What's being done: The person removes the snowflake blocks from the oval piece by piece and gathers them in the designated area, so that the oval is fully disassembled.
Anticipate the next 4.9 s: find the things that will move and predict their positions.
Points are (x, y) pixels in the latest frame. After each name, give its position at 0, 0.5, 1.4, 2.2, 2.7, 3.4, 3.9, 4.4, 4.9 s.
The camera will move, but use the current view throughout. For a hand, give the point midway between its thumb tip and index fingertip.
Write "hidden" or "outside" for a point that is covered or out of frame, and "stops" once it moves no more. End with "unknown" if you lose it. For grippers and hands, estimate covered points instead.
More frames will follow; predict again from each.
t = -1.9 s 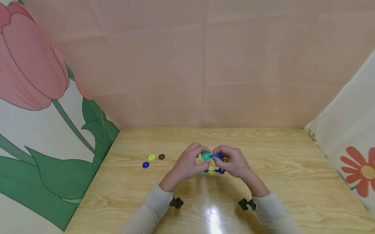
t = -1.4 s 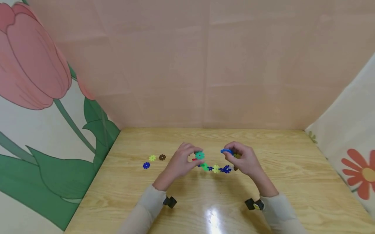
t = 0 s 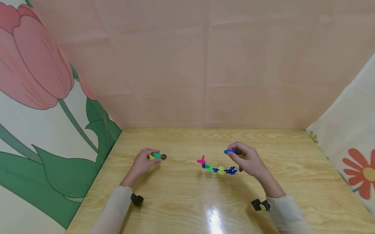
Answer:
multicolored snowflake block chain: (227, 171) (228, 172) (227, 172) (225, 175) (225, 174) (225, 178) (224, 176) stops
teal green snowflake block: (158, 155) (147, 156) (143, 158) stops
light blue snowflake block: (229, 151) (229, 153) (227, 153) (222, 152) (219, 152) (212, 155) (210, 156) stops
light blue snowflake block: hidden hidden hidden (228, 156) (225, 155) (220, 157) (217, 158) stops
yellow snowflake block: hidden hidden hidden (235, 158) (232, 156) (228, 159) (226, 159) stops
left hand: (167, 156) (157, 155) (150, 156) (159, 142) (177, 143) (204, 152) (216, 157) stops
right hand: (235, 154) (235, 155) (234, 155) (229, 157) (227, 156) (223, 159) stops

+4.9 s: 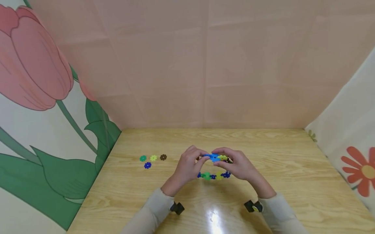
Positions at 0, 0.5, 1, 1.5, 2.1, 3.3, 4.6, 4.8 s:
multicolored snowflake block chain: (220, 175) (220, 175) (221, 174) (221, 174) (222, 174) (226, 176) (229, 175) (229, 173)
light blue snowflake block: (207, 155) (207, 154) (207, 153) (204, 153) (191, 153) (151, 160) (137, 166) (137, 166)
left hand: (216, 157) (217, 157) (217, 155) (215, 154) (200, 154) (159, 161) (146, 166) (145, 166)
right hand: (221, 158) (222, 158) (222, 158) (222, 157) (224, 157) (229, 158) stops

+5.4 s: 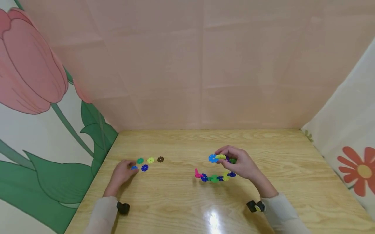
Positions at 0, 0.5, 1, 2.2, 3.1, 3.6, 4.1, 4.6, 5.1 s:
multicolored snowflake block chain: (226, 177) (226, 179) (225, 180) (221, 179) (218, 177) (219, 174) (217, 177) (216, 175) (215, 173)
left hand: (144, 165) (168, 155) (191, 153) (218, 159) stops

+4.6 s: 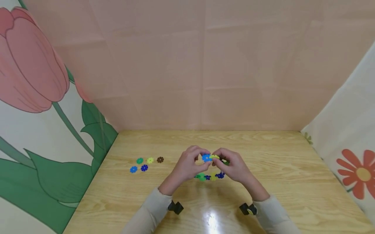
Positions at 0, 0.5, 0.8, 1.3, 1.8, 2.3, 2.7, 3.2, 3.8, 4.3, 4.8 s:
light blue snowflake block: (206, 157) (206, 157) (206, 157) (206, 157) (205, 157) (204, 157) (204, 155) (199, 156) (182, 159) (165, 154) (155, 151)
left hand: (218, 159) (218, 158) (218, 158) (217, 158) (217, 158) (216, 158) (216, 157) (211, 156) (193, 159) (174, 155) (163, 151)

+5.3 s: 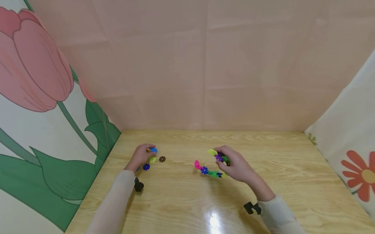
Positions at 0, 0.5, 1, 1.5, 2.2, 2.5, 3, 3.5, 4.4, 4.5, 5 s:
multicolored snowflake block chain: (221, 174) (217, 183) (220, 180) (220, 176) stops
yellow snowflake block: (213, 152) (208, 155) (207, 155) (207, 155) (206, 154) (205, 155) (205, 156) (204, 156) (203, 154) (202, 154) (194, 154)
left hand: (163, 150) (158, 150) (158, 149) (174, 142) (201, 148) (209, 154) (215, 158) (214, 158) (212, 155) (210, 154) (203, 154)

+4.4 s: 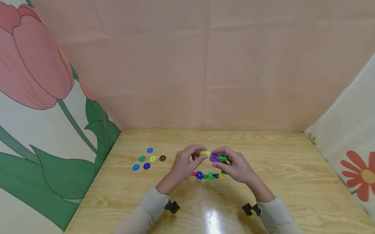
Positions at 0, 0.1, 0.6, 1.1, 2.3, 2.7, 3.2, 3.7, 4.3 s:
yellow snowflake block: (205, 153) (204, 153) (196, 153) (185, 156) (162, 166) (160, 166) hidden hidden (161, 168)
left hand: (214, 154) (212, 153) (204, 154) (192, 157) (170, 167) (167, 166) (171, 162) (191, 156) (211, 159)

